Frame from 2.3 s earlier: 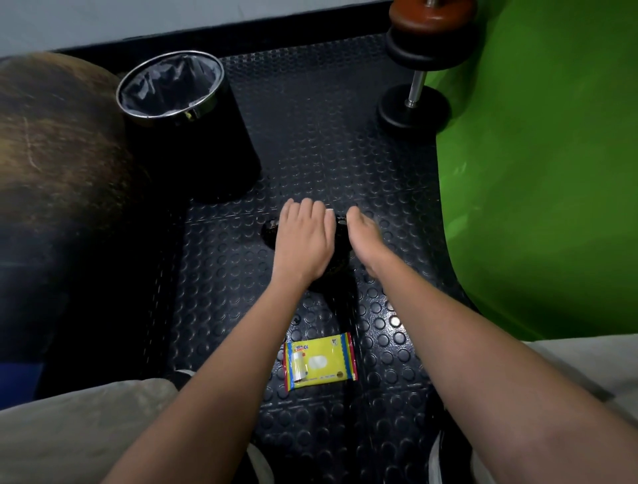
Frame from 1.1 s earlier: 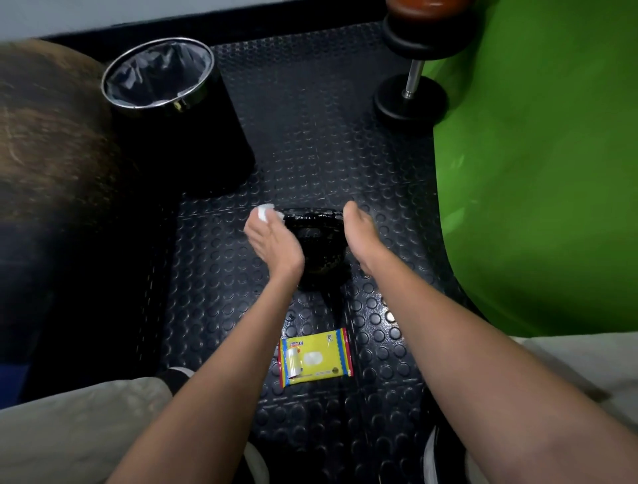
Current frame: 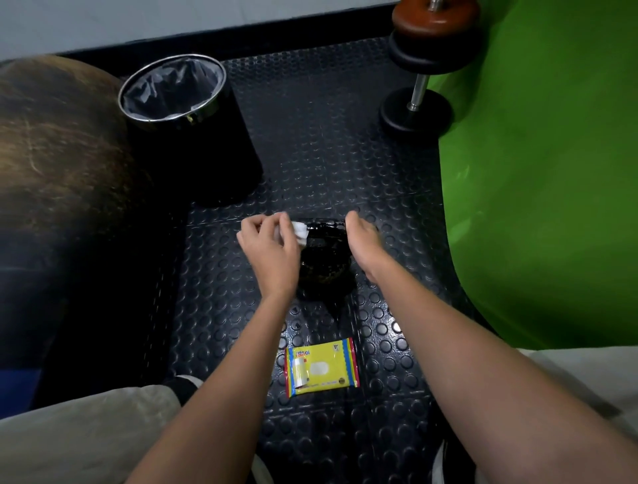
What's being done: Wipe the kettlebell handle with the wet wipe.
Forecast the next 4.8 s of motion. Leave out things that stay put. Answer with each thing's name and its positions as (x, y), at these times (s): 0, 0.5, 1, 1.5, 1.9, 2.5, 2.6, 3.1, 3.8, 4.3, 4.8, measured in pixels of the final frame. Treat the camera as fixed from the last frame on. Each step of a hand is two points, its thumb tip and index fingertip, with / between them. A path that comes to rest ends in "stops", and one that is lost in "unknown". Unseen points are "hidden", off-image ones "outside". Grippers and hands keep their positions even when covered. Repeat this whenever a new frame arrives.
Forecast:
white wet wipe: (295, 233) (276, 226) (312, 230) (304, 230) (298, 230) (288, 231) (282, 230) (294, 224) (300, 231) (277, 225) (274, 225)
left hand: (284, 218)/(289, 224) (262, 214)/(280, 233) (301, 209)/(300, 230) (289, 209)/(281, 235) (319, 208)/(315, 225) (270, 220)/(286, 235) (266, 221)/(283, 237) (280, 214)/(282, 238) (283, 222)/(293, 224) (269, 217)/(274, 236) (320, 215)/(316, 230)
right hand: (350, 214)/(343, 235) (354, 214)/(351, 224) (349, 213)/(335, 233) (353, 212)/(349, 225) (351, 212)/(338, 228) (353, 209)/(349, 217) (353, 209)/(349, 218) (354, 213)/(346, 224) (352, 212)/(338, 228) (353, 212)/(346, 221) (353, 215)/(342, 229)

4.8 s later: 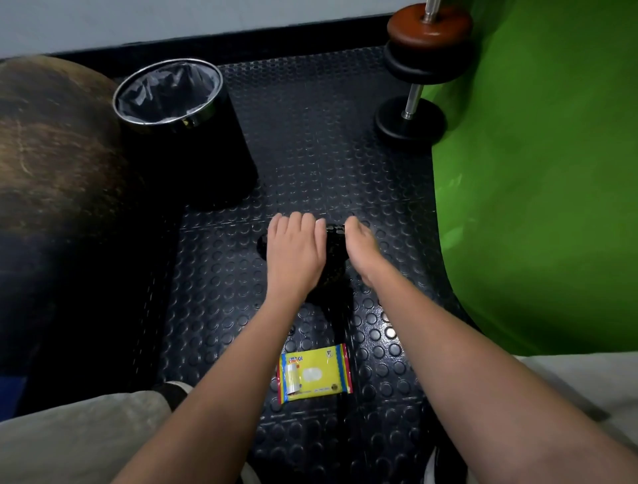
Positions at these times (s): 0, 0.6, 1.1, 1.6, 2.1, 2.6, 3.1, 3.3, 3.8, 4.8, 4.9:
white wet wipe: (270, 231) (267, 231) (282, 230) (299, 229) (266, 229) (284, 229) (303, 229) (287, 231) (262, 233) (304, 230) (293, 232)
left hand: (316, 222)/(311, 236) (257, 231)/(274, 238) (291, 220)/(293, 233) (291, 228)/(294, 231) (258, 228)/(274, 237) (283, 217)/(286, 241) (299, 233)/(300, 223) (274, 229)/(288, 227) (257, 234)/(272, 233) (300, 234)/(300, 223) (287, 229)/(292, 229)
right hand: (349, 222)/(337, 236) (347, 222)/(337, 239) (354, 224)/(346, 233) (348, 221)/(341, 234) (348, 221)/(349, 229) (353, 223)/(348, 234) (346, 221)/(330, 238) (346, 219)/(337, 240) (347, 221)/(341, 234) stops

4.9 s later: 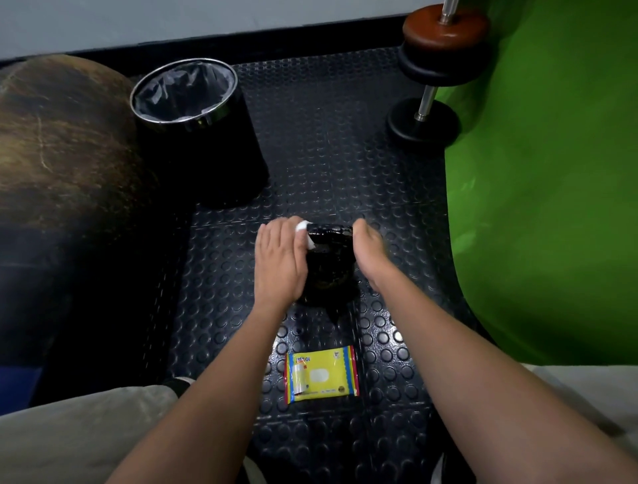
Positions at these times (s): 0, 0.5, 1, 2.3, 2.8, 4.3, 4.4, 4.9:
white wet wipe: (304, 233) (272, 233) hidden (293, 227) (338, 231) (275, 235) (271, 237) (301, 224)
left hand: (298, 230)/(302, 229) (271, 233)/(287, 240) (309, 222)/(304, 233) (281, 218)/(278, 244) (320, 220)/(319, 234) (265, 231)/(281, 243) (259, 232)/(274, 234) (288, 219)/(293, 240)

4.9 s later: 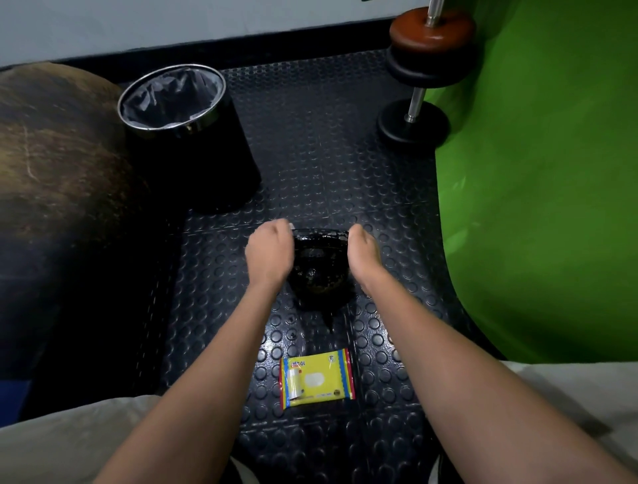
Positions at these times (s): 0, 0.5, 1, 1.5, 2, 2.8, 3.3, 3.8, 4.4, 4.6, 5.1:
white wet wipe: (291, 228) (293, 226) (262, 246) (278, 240) (295, 233) (272, 233) (278, 233) (283, 233) (265, 241) (285, 227) (304, 236)
left hand: (278, 223)/(284, 244) (281, 223)/(288, 241) (260, 253)/(275, 253) (285, 225)/(293, 245) (281, 224)/(290, 241) (263, 233)/(276, 246) (316, 226)/(317, 241) (268, 233)/(281, 229) (256, 240)/(275, 249) (271, 226)/(281, 243) (296, 245)/(296, 224)
right hand: (356, 228)/(349, 245) (349, 227)/(339, 245) (350, 228)/(341, 239) (356, 227)/(343, 246) (350, 227)/(339, 247) (356, 228)/(342, 241) (352, 227)/(336, 241) (351, 228)/(342, 242) (353, 229)/(342, 246) (355, 229)/(350, 244) (351, 228)/(339, 244)

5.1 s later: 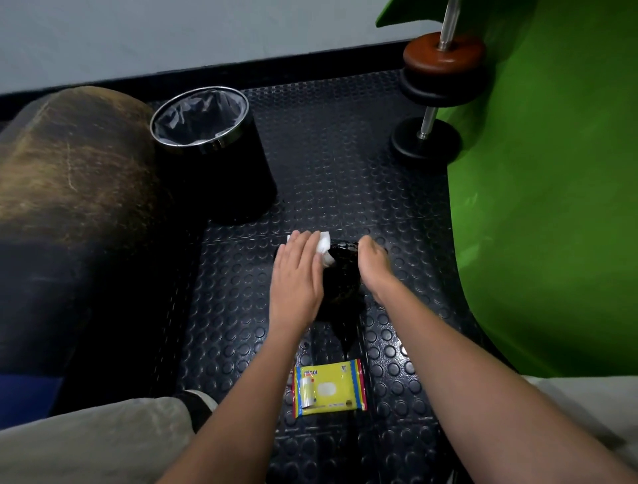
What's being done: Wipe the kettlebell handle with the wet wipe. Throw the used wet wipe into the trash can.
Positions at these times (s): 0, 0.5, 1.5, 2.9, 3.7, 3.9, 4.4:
white wet wipe: (321, 247) (302, 248) (315, 247) (218, 46) (216, 130) (223, 138) (222, 133)
left hand: (314, 256)/(314, 235) (298, 234)/(299, 234) (303, 241)/(299, 245) (204, 44)/(202, 48) (207, 130)/(209, 128) (217, 142)/(219, 143) (210, 138)/(212, 147)
right hand: (366, 240)/(355, 255) (367, 240)/(353, 254) (317, 237)/(321, 245) (240, 26)/(240, 37) (232, 122)/(230, 130) (234, 130)/(237, 141) (224, 131)/(229, 138)

